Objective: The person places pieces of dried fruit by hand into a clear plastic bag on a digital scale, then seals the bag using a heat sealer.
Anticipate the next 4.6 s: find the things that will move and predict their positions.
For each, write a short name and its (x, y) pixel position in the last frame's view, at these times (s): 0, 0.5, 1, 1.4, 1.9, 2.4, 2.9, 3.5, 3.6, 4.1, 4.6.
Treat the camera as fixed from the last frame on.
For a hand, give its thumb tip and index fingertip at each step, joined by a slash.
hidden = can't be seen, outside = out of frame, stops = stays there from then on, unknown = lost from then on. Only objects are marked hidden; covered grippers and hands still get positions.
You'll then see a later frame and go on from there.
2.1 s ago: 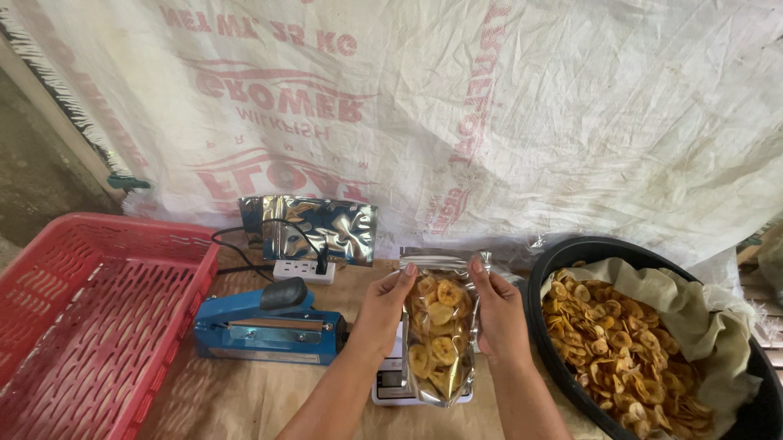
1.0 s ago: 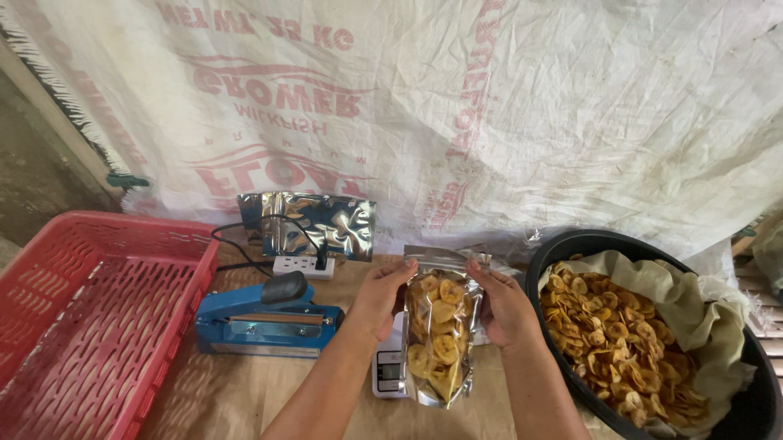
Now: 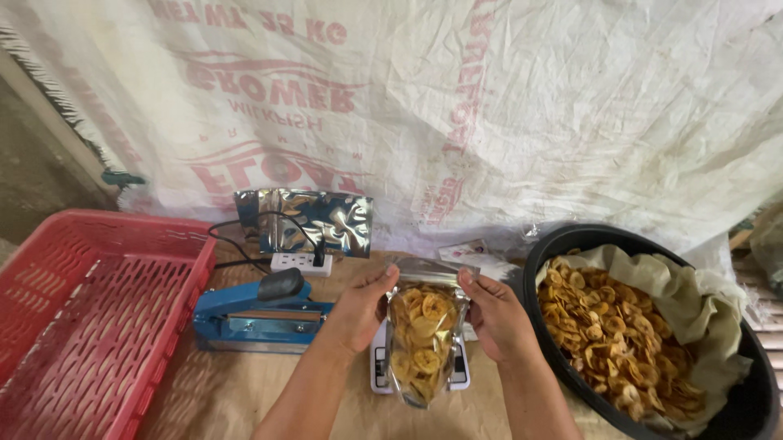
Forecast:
clear pouch filled with banana chips: (423, 331) (349, 387) (291, 396) (283, 388) stops
left hand: (392, 270)/(406, 274) (350, 402)/(344, 360) (282, 386)/(273, 368) (272, 375)/(271, 365) (266, 373)/(270, 363) (267, 372)/(270, 364) (267, 372)/(271, 364) (267, 372)/(270, 367) stops
right hand: (467, 278)/(453, 279) (392, 324)/(382, 326) (342, 295)/(336, 279) (291, 308)/(270, 288) (305, 312)/(285, 295) (315, 316)/(293, 298) (317, 317)/(294, 298) (323, 319)/(300, 302) stops

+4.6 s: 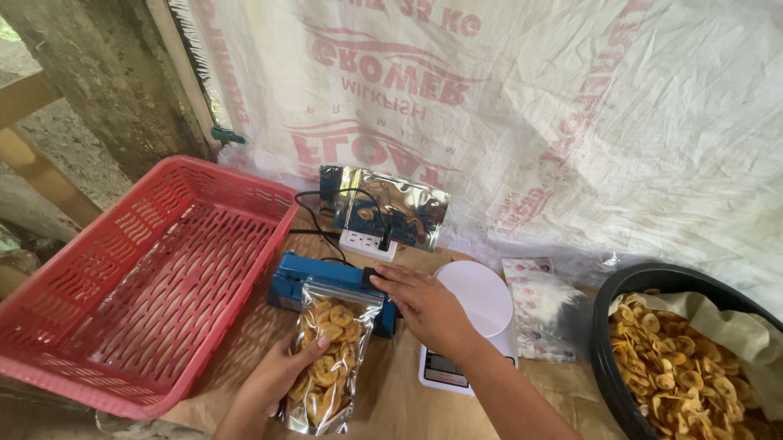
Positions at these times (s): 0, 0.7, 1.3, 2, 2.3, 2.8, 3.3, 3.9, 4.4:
clear pouch filled with banana chips: (329, 357) (358, 369) (388, 371) (384, 371) (371, 369) (208, 171) (247, 189) (236, 186) (237, 188)
empty silver-backed clear pouch: (390, 209) (390, 209) (390, 209) (390, 209) (390, 209) (390, 209) (390, 209) (392, 200) (527, 224)
left hand: (325, 338)/(323, 339) (353, 371)/(351, 346) (384, 387)/(382, 345) (379, 380)/(382, 343) (362, 387)/(361, 344) (212, 180)/(210, 162) (237, 199)/(241, 183) (219, 212)/(203, 190) (428, 272)/(408, 225)
right hand: (392, 298)/(372, 276) (386, 280)/(380, 262) (425, 319)/(418, 323) (425, 313)/(415, 321) (425, 310)/(428, 333) (481, 300)/(461, 316) (473, 301)/(463, 290) (435, 207)/(442, 204) (599, 245)/(599, 243)

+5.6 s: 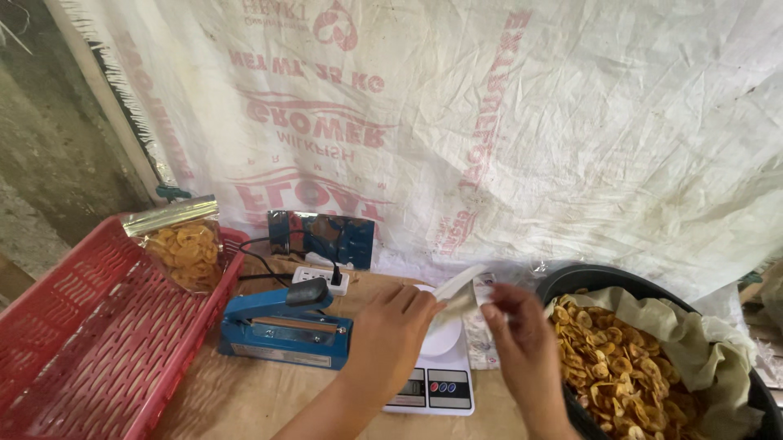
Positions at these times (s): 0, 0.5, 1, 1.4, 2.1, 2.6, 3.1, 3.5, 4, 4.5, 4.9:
empty silver-backed clear pouch: (458, 293) (453, 295) (444, 277) (431, 274) (435, 275) (432, 303) (452, 298) (436, 296) (447, 294) (446, 290) (434, 294)
left hand: (438, 314)/(433, 310) (457, 328)/(450, 326) (460, 316)/(449, 314) (449, 311)/(439, 312) (428, 308)/(415, 311) (445, 341)/(448, 348) (459, 345)/(455, 338) (464, 353)/(452, 352) (464, 338)/(457, 340) (470, 326)/(463, 326) (467, 309)/(463, 317)
right hand: (486, 307)/(490, 289) (472, 315)/(459, 315) (474, 304)/(466, 295) (465, 313)/(458, 296) (453, 410)/(439, 380) (455, 355)/(457, 325) (458, 352)/(469, 327) (471, 345)/(466, 335) (471, 329)/(464, 317) (473, 314)/(467, 299) (474, 298)/(473, 293)

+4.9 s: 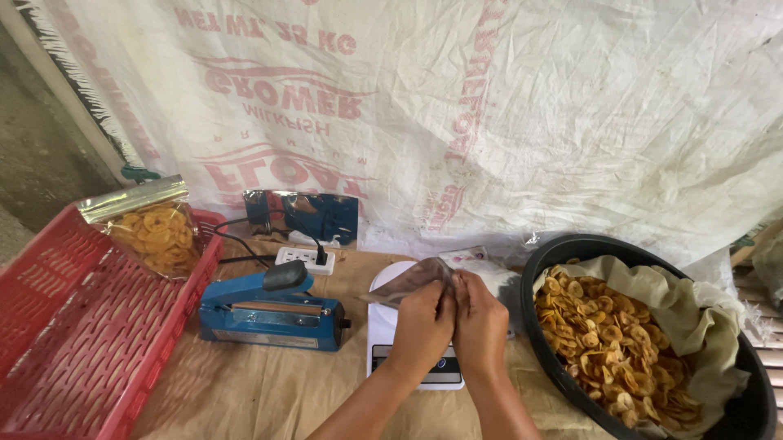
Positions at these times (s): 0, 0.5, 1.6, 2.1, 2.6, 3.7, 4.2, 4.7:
empty silver-backed clear pouch: (414, 281) (402, 268) (451, 283) (442, 295) (466, 297) (461, 289) (458, 288) (447, 285)
left hand: (451, 292)/(448, 300) (438, 279)/(440, 293) (388, 301)/(360, 270) (431, 302)/(427, 305) (454, 326)/(446, 324) (408, 278)/(399, 273) (399, 276)/(399, 273) (392, 275)/(392, 276)
right hand: (458, 279)/(458, 274) (455, 282)/(459, 269) (524, 284)/(518, 280) (476, 317)/(472, 301) (477, 318)/(473, 305) (519, 305)/(546, 288) (512, 302)/(539, 291) (491, 310)/(494, 305)

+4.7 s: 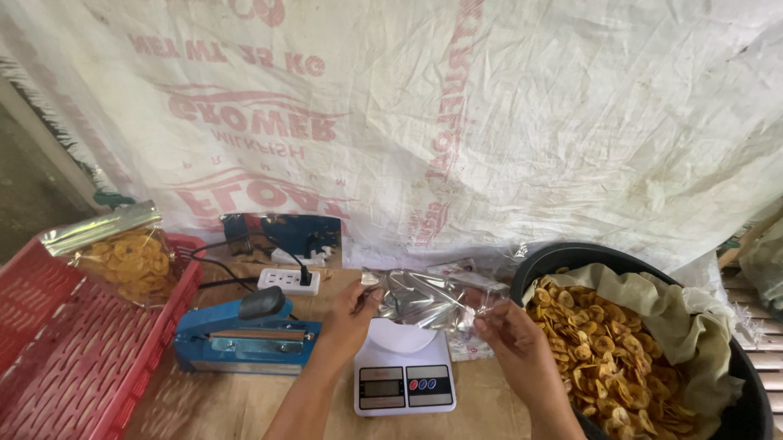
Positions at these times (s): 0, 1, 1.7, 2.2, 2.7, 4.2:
empty silver-backed clear pouch: (434, 302) (411, 298) (414, 271) (415, 276) (419, 285) (421, 282)
left hand: (378, 294)/(378, 294) (461, 340)/(464, 276) (457, 293)/(429, 236) (459, 309)/(430, 253) (465, 315)/(436, 256) (468, 310)/(430, 256)
right hand: (479, 326)/(482, 321) (480, 316)/(470, 298) (574, 286)/(574, 286) (555, 293)/(569, 285) (563, 265)/(565, 260) (545, 291)/(553, 280)

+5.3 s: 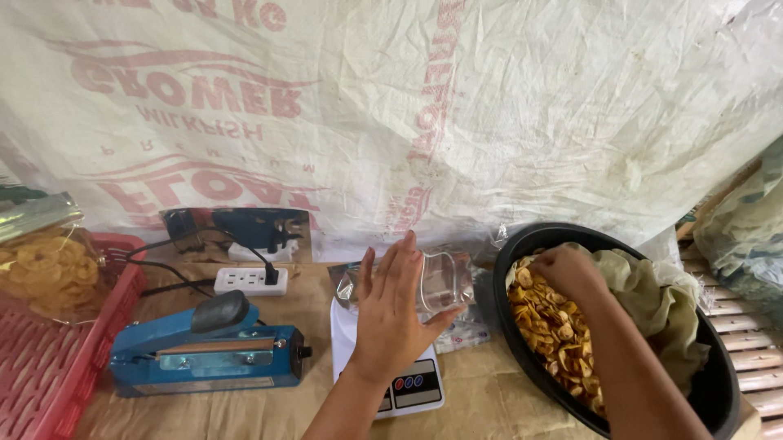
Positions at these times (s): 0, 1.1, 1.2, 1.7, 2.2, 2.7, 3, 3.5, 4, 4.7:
empty silver-backed clear pouch: (406, 281) (409, 284) (409, 284) (408, 284) (406, 282) (405, 280) (406, 280) (410, 281) (409, 275) (423, 240)
yellow banana chip: hidden (528, 246) (520, 247) (507, 248) (549, 255) (576, 269) (574, 281) (554, 253) (444, 265) hidden
left hand: (461, 309)/(417, 253) (462, 313)/(426, 256) (462, 312)/(426, 256) (461, 311)/(423, 259) (459, 310)/(420, 257) (458, 307)/(418, 254) (456, 306)/(418, 254) (460, 313)/(424, 258) (455, 296)/(399, 244) (471, 265)/(417, 198)
right hand: (530, 266)/(535, 262) (545, 246)/(535, 232) (537, 243)/(524, 236) (527, 251)/(519, 248) (567, 252)/(552, 250) (593, 265)/(587, 261) (591, 285)/(581, 271) (550, 254)/(538, 245) (448, 250)/(438, 234) (526, 285)/(527, 282)

